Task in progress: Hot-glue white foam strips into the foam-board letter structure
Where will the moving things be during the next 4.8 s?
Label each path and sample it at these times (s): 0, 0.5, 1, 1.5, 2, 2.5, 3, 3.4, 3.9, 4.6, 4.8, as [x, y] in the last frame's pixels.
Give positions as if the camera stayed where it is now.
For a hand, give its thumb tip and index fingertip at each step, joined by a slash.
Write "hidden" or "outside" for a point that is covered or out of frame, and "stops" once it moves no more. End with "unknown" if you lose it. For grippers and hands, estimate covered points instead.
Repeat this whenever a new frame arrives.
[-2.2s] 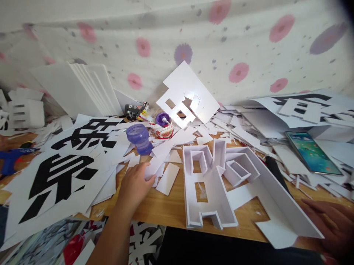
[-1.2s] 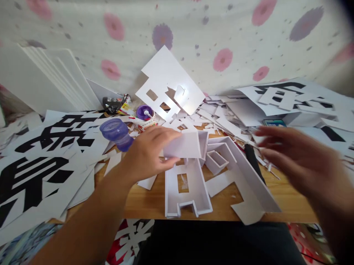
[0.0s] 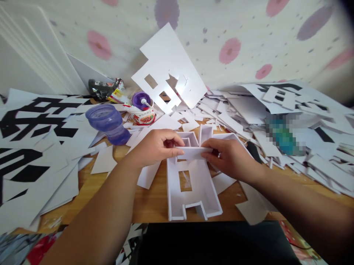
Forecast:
small white foam strip: [193, 152] [194, 150] [194, 149] [194, 150] [192, 149] [186, 146] [189, 148] [192, 149] [195, 148] stops
black utility knife: [254, 152] [254, 152] [254, 152] [254, 152] [254, 152] [254, 152] [254, 152] [270, 166] [257, 169] [227, 176] [227, 178]
left hand: [184, 151]/[183, 149] [183, 149]/[182, 151] [182, 148]/[181, 151] [182, 150]/[182, 152] [180, 151]/[177, 153] [182, 147]/[176, 151] unknown
right hand: [206, 154]/[203, 156] [206, 152]/[203, 154] [205, 151]/[203, 153] [205, 151]/[204, 152] [205, 151]/[202, 152] [260, 137]/[253, 129] [296, 173]/[276, 162] [274, 163]/[259, 157] unknown

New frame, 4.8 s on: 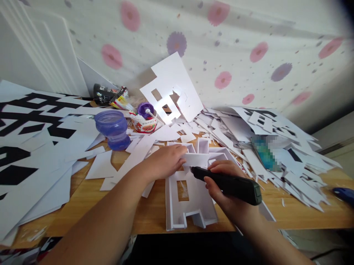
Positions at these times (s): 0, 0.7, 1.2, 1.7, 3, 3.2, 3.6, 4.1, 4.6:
small white foam strip: [195, 160] [189, 152] [199, 162] [200, 149] [189, 145] [181, 137] [197, 154] [192, 157] [188, 151]
black utility knife: [226, 185] [213, 124] [240, 163] [309, 202] [216, 197] [215, 211] [246, 186] [216, 175] [204, 168]
left hand: [184, 159]/[182, 161] [177, 156]/[180, 158] [191, 156]/[190, 159] [194, 144]/[191, 152] [180, 139]/[178, 151] [167, 130]/[168, 138] [188, 144]/[184, 155] [191, 142]/[191, 151] [193, 146]/[190, 145]
right hand: [207, 177]/[211, 172] [196, 125]/[204, 124] [220, 152]/[214, 143] [251, 179]/[286, 163] [212, 199]/[203, 187] [214, 210]/[206, 202] [231, 169]/[228, 152] [209, 163]/[199, 139] [205, 153]/[194, 133]

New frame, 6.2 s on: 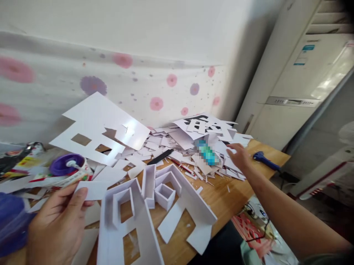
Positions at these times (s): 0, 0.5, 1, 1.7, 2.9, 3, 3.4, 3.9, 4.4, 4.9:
small white foam strip: [92, 191] [104, 186] [113, 194] [120, 189] stops
blue hot glue gun: [263, 159] [239, 157] [195, 153] [159, 173] [148, 169] [147, 167] [147, 168] [146, 169] [157, 175] [159, 178]
left hand: [91, 184]/[82, 183] [104, 183]/[92, 184] [105, 196]/[102, 197] [116, 194]/[116, 195] [113, 193]/[110, 194] [112, 192]/[110, 194] [113, 192]/[111, 194] [113, 194]/[111, 196] [117, 195]/[117, 195] [118, 194]/[119, 194]

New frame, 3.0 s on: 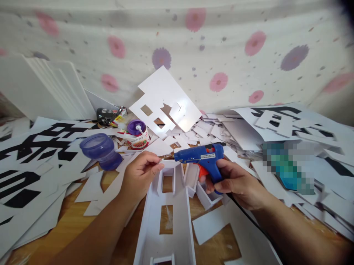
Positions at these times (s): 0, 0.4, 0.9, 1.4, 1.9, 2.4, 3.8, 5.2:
blue hot glue gun: [202, 156] [202, 158] [200, 159] [212, 171] [211, 176] [209, 182] [212, 186] [213, 185]
left hand: [162, 164]/[160, 164] [162, 164]/[161, 166] [162, 166]/[161, 167] [165, 169]/[165, 169] [166, 169]/[167, 170] [166, 170]/[167, 170] [164, 170]/[165, 171] [162, 169]/[164, 171]
right hand: [214, 189]/[205, 173] [213, 185]/[207, 177] [214, 185]/[203, 175] [209, 189]/[203, 185] [207, 193]/[203, 183] [202, 192]/[209, 195] [206, 190]/[213, 196] [209, 187]/[213, 193]

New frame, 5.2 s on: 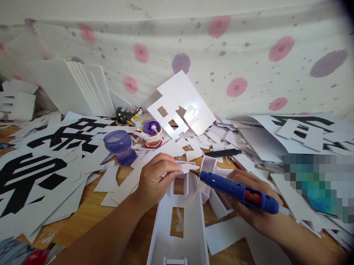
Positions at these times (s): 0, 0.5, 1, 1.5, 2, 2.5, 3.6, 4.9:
small white foam strip: [187, 168] [186, 166] [183, 164] [185, 164] [186, 165] [184, 164] [187, 170] [181, 164]
blue hot glue gun: [238, 191] [238, 189] [239, 183] [241, 184] [237, 188] [239, 184] [247, 180] [244, 183]
left hand: [180, 169]/[182, 171] [179, 167]/[180, 169] [174, 164]/[173, 166] [177, 165]/[176, 165] [177, 166]/[179, 168] [175, 166]/[175, 166] [181, 169]/[178, 166] [178, 164]/[174, 163]
right hand: [227, 194]/[232, 201] [228, 189]/[235, 198] [229, 187]/[231, 192] [227, 186]/[230, 194] [227, 189]/[230, 197] [229, 186]/[234, 195] [228, 187]/[230, 188] [227, 190]/[228, 195]

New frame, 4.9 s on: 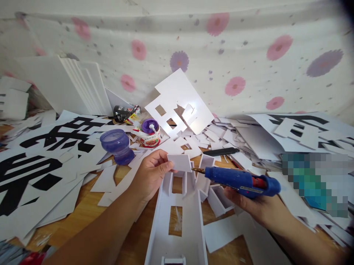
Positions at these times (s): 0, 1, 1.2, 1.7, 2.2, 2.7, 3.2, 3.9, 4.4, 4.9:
small white foam strip: [179, 163] [183, 165] [184, 166] [185, 167] [184, 166] [180, 162] [176, 158] [187, 165] stops
blue hot glue gun: [242, 181] [246, 180] [247, 180] [247, 180] [245, 181] [242, 180] [231, 181] [233, 192] [229, 193] [230, 191]
left hand: [176, 163]/[172, 162] [178, 164]/[174, 163] [178, 166]/[174, 165] [178, 167]/[176, 166] [178, 166]/[174, 165] [175, 163]/[171, 161] [171, 160]/[167, 159] [177, 168]/[184, 169] [177, 169]/[183, 170] [177, 168]/[181, 170]
right hand: [225, 188]/[226, 194] [228, 187]/[227, 186] [228, 188]/[228, 188] [227, 189]/[226, 189] [227, 191]/[227, 191] [226, 190]/[227, 193] [222, 192]/[222, 191] [220, 198]/[229, 203] [219, 200]/[227, 202] [223, 197]/[226, 200]

